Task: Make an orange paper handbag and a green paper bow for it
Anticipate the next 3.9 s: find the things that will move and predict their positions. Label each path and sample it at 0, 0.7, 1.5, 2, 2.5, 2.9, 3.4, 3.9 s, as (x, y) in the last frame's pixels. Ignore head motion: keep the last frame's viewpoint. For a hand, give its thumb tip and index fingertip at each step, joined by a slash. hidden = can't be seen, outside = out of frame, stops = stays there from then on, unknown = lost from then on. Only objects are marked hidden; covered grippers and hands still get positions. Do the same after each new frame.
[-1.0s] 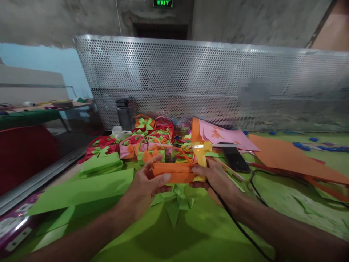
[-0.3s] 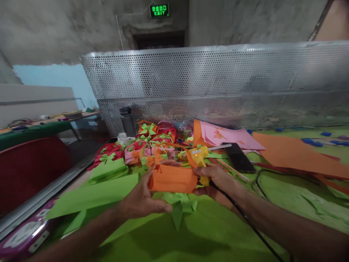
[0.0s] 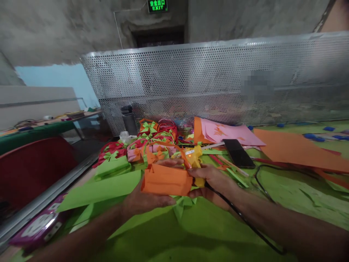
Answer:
orange paper handbag: (167, 180) (163, 175) (146, 160) (149, 163) stops
yellow hot glue gun: (195, 163) (211, 150) (201, 172) (200, 173) (204, 175) (200, 174) stops
left hand: (179, 201)/(182, 165) (171, 193)/(174, 165) (160, 170)/(160, 146) (162, 174)/(160, 153) (162, 174)/(162, 153) (163, 174)/(165, 157) (163, 174)/(163, 156) (163, 175)/(163, 155)
right hand: (187, 173)/(181, 165) (196, 159)/(195, 159) (191, 191)/(189, 189) (202, 183)/(196, 176) (200, 198)/(197, 184) (194, 195)/(196, 190) (192, 196)/(193, 191) (194, 196)/(194, 187)

